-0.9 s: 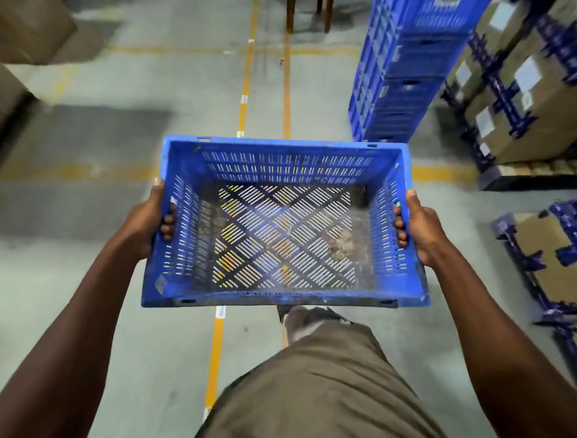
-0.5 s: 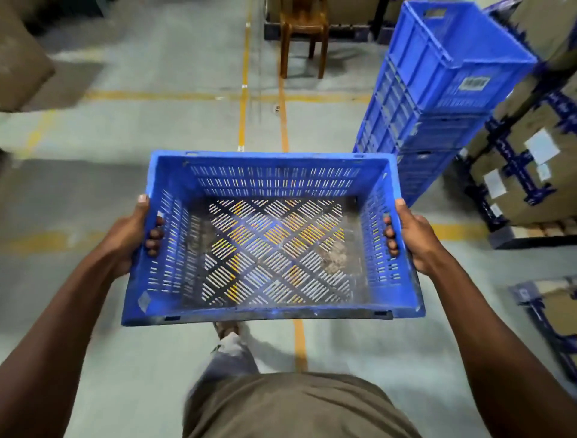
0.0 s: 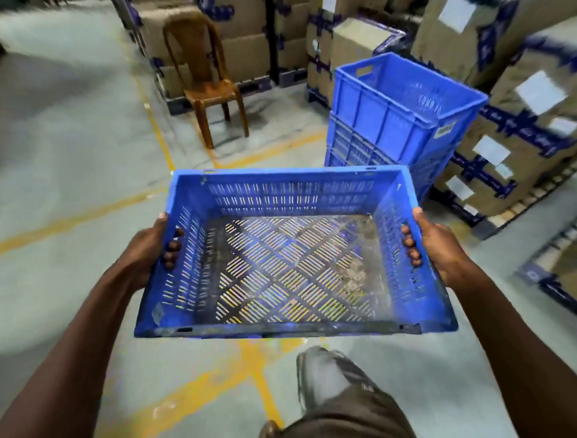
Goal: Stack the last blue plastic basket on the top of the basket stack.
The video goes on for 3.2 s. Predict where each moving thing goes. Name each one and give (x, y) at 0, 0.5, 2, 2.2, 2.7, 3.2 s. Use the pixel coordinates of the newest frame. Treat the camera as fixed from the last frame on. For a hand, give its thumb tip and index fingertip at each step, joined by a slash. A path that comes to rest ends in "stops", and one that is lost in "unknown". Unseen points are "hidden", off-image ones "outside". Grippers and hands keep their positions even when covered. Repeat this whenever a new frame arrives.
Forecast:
blue perforated plastic basket: (294, 253) (306, 118) (413, 47) (407, 50) (398, 29) (386, 19)
left hand: (166, 211)/(183, 233) (238, 67)/(245, 87) outside/(381, 14) (384, 1)/(378, 15) (359, 9)/(361, 19) outside/(355, 3)
right hand: (414, 206)/(404, 230) (410, 101)/(396, 123) (508, 35)/(486, 49) (507, 36)/(482, 52) (465, 47)/(458, 50) (446, 25)/(474, 29)

